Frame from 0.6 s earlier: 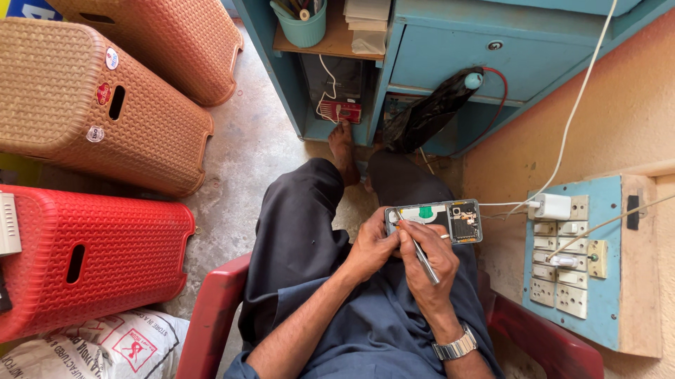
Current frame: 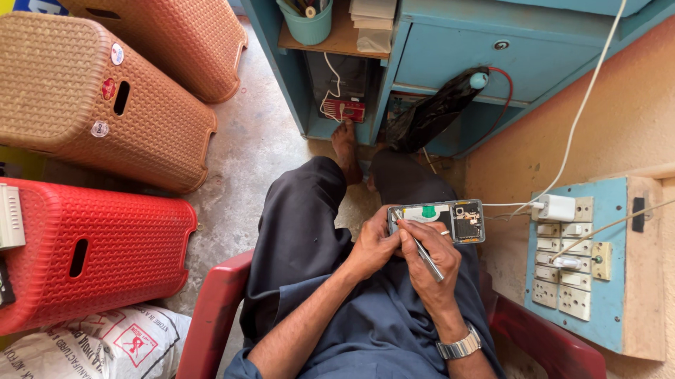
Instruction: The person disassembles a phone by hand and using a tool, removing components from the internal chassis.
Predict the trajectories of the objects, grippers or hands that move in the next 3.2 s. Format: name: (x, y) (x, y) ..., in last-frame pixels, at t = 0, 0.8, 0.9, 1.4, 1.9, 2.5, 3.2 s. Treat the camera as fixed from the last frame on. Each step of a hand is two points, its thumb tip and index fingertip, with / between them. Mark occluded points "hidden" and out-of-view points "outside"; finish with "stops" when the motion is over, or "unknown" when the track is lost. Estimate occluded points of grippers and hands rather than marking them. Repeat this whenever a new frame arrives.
opened smartphone chassis: (437, 222) (417, 256) (418, 256) (416, 253) stops
metal tweezers: (423, 252) (451, 247) (453, 246) (449, 244) (453, 241) (451, 239) (445, 241)
left hand: (405, 229)/(406, 215) (407, 229)/(420, 222) (411, 229)/(418, 218) (413, 230)/(411, 213) stops
right hand: (402, 232)/(403, 220) (430, 228)/(429, 215) (433, 228)/(432, 216) (430, 226)/(432, 214) (434, 223)/(433, 211) (432, 222)/(431, 210) (425, 222)/(424, 212)

